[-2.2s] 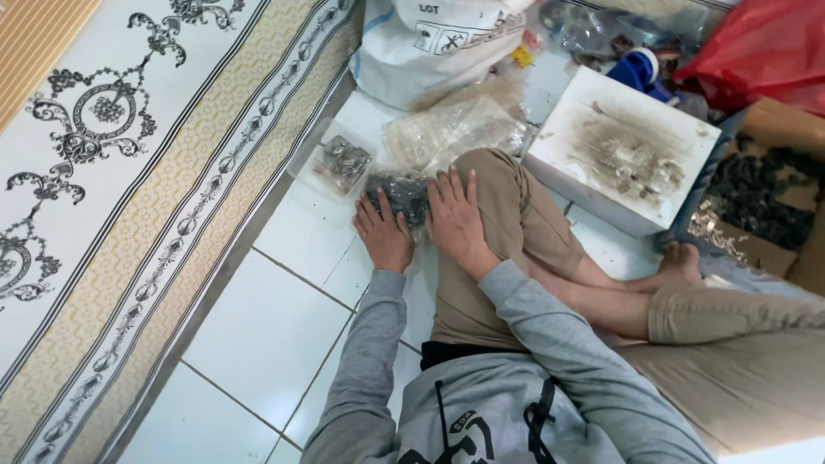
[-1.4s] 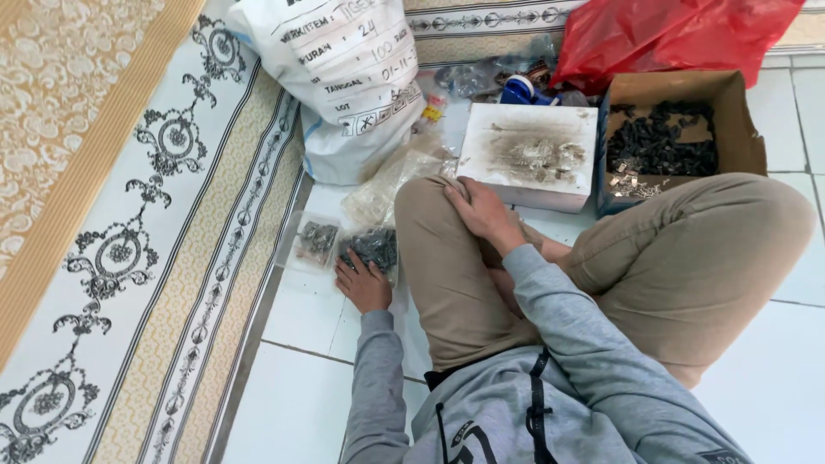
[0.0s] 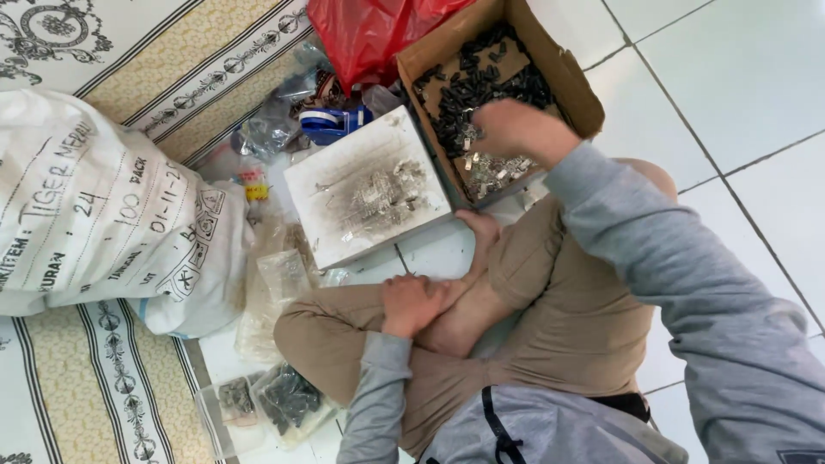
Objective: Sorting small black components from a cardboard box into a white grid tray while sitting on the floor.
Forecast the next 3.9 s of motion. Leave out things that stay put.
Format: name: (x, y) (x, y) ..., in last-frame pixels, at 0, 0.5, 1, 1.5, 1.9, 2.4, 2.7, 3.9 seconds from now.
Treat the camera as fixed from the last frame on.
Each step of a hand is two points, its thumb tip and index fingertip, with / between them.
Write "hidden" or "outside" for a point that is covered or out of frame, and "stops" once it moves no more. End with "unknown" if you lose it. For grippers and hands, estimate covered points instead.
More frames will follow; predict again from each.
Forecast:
left hand: (447, 285)/(427, 288) (480, 147)/(477, 137) (491, 121)/(493, 111) (494, 120)/(498, 114) (503, 121)/(501, 119) (507, 126)/(509, 127) (508, 122)/(512, 121) (502, 132)/(501, 127)
right hand: (470, 150)/(476, 138) (521, 106)/(504, 106) (524, 96)/(522, 91) (505, 101)/(507, 105) (508, 109)/(499, 113) (513, 112)/(523, 112) (514, 115)/(523, 117) (503, 114)/(510, 118)

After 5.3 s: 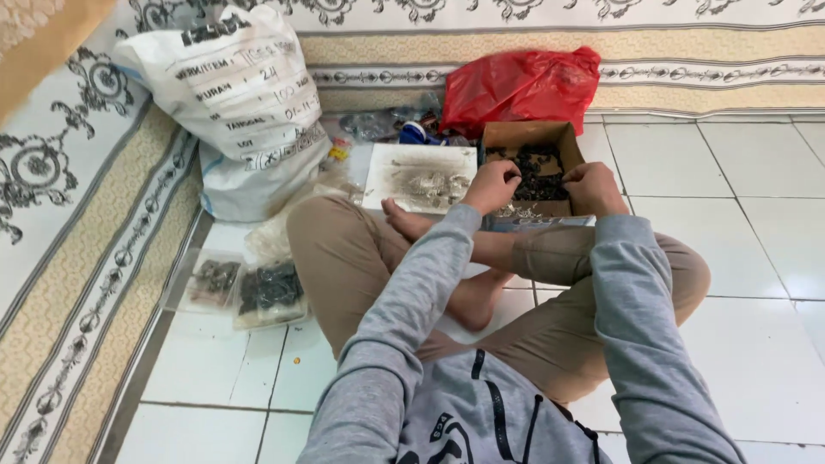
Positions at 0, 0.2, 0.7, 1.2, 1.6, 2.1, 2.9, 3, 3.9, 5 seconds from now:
small black plastic component: hidden hidden (472, 191) (468, 181) (474, 180) (476, 178) (477, 184) (475, 182) (467, 154) (474, 158)
left hand: (517, 175)/(521, 174) (505, 189)/(504, 183) (475, 191)/(475, 187) (469, 179)/(467, 174) (472, 176)/(470, 170) (473, 173)/(472, 169) (475, 177)/(475, 173) (473, 177)/(473, 172) (467, 162)/(464, 149) (523, 194)/(523, 186)
right hand: (568, 184)/(564, 178) (562, 187)/(555, 180) (508, 188)/(504, 184) (483, 172)/(483, 166) (480, 173)/(481, 169) (479, 170)/(480, 165) (480, 179)/(478, 175) (476, 177)/(475, 173) (471, 147)/(467, 144) (563, 200)/(561, 195)

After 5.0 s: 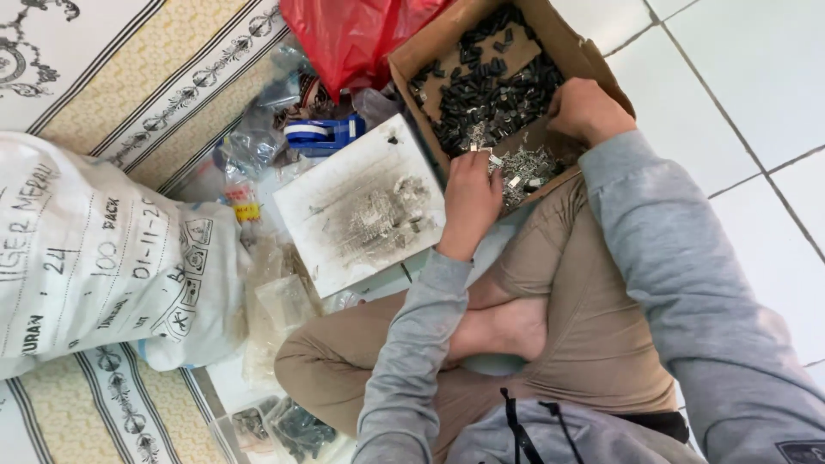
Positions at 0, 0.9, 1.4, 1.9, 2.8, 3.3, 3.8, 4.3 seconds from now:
small black plastic component: hidden hidden hidden hidden (403, 194) (401, 198) (395, 190) (374, 148)
left hand: (495, 168)/(488, 152) (503, 128)/(505, 122) (502, 143)/(504, 137) (493, 138)/(496, 127) (398, 199)/(396, 188) (397, 202)/(396, 191) (396, 196)/(392, 186) (387, 181)/(360, 159)
right hand: (554, 124)/(547, 112) (509, 117)/(502, 113) (532, 112)/(531, 121) (522, 103)/(515, 98) (416, 189)/(414, 181) (407, 199)/(404, 194) (399, 195)/(395, 185) (381, 149)/(375, 142)

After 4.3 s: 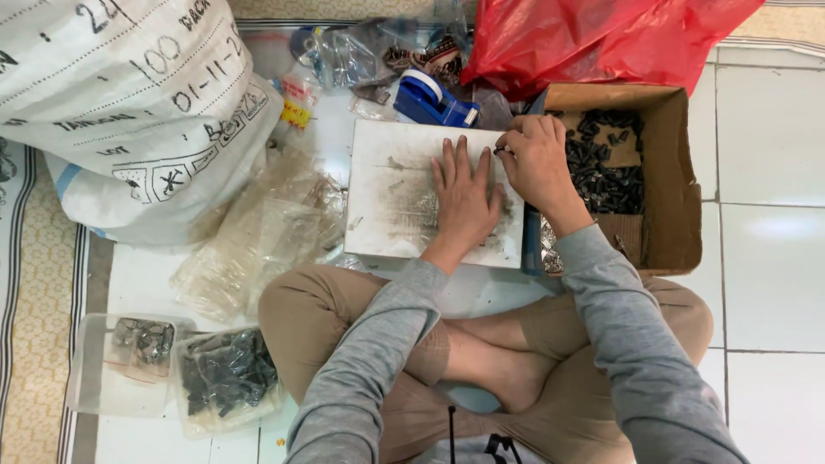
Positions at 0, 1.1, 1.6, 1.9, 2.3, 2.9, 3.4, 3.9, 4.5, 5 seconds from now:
left hand: (500, 186)/(487, 150) (504, 194)/(487, 156) (571, 245)/(554, 250) (575, 222)/(575, 207) (579, 179)/(578, 171) (586, 183)/(589, 180) (581, 198)/(581, 198) (577, 194)/(574, 198) (491, 215)/(494, 205) (493, 205)/(498, 199)
right hand: (502, 154)/(505, 145) (512, 161)/(513, 141) (606, 231)/(613, 222) (611, 221)/(609, 207) (606, 193)/(598, 182) (595, 181)/(593, 175) (590, 191)/(582, 187) (595, 196)/(591, 192) (548, 210)/(552, 199) (512, 206)/(517, 198)

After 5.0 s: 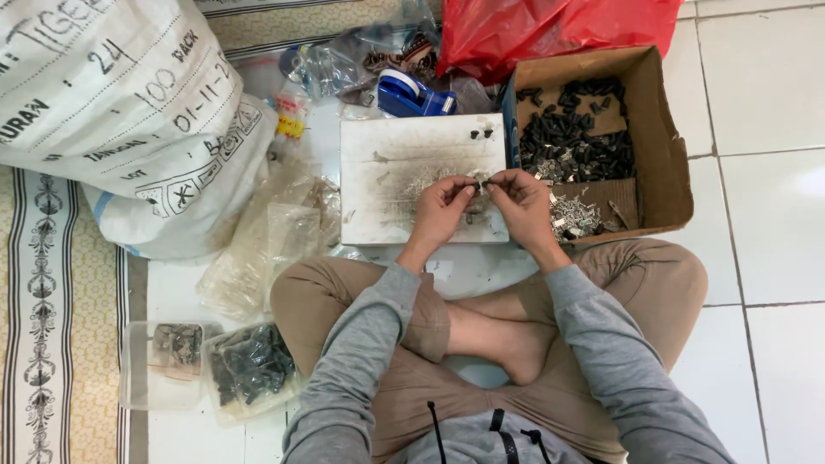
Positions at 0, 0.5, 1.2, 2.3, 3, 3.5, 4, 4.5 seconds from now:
small black plastic component: (478, 186) (479, 185) (478, 185) (460, 134) stops
left hand: (472, 187)/(476, 181) (472, 186)/(475, 176) (476, 186)/(479, 176) (466, 168)/(447, 136) (471, 170)/(448, 136) (506, 193)/(490, 211) (557, 186)/(557, 172) (559, 125)/(570, 113)
right hand: (489, 186)/(493, 177) (487, 187)/(489, 179) (484, 188)/(486, 178) (466, 137)/(466, 131) (469, 137)/(466, 124) (598, 178)/(603, 166) (581, 183)/(584, 173) (583, 168)/(583, 159)

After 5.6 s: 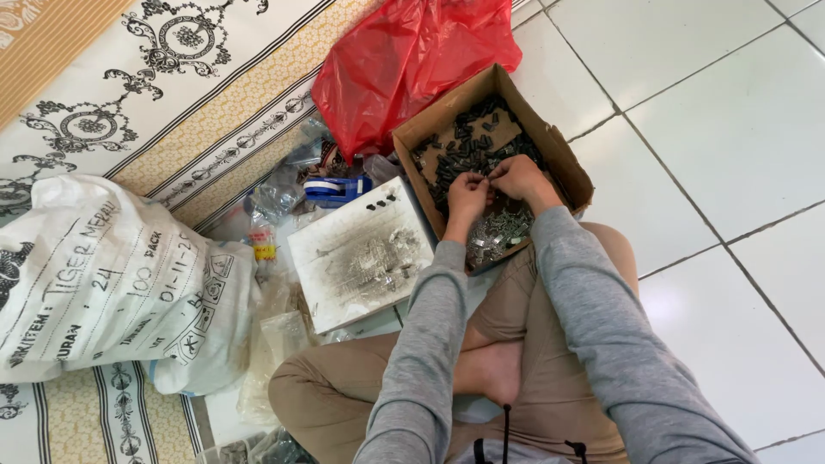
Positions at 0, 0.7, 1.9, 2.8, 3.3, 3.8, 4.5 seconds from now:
small black plastic component: hidden hidden (389, 247) (389, 235) (389, 241) (378, 233) (360, 207)
left hand: (486, 181)/(484, 179) (490, 204)/(493, 208) (386, 253)/(389, 244) (389, 243)/(389, 234) (389, 244)/(388, 234) (375, 240)/(369, 228) (368, 242)/(345, 218)
right hand: (491, 182)/(491, 178) (509, 192)/(506, 196) (418, 232)/(416, 222) (392, 234)/(389, 228) (389, 244)/(385, 240) (381, 234)/(378, 228) (365, 209)/(361, 206)

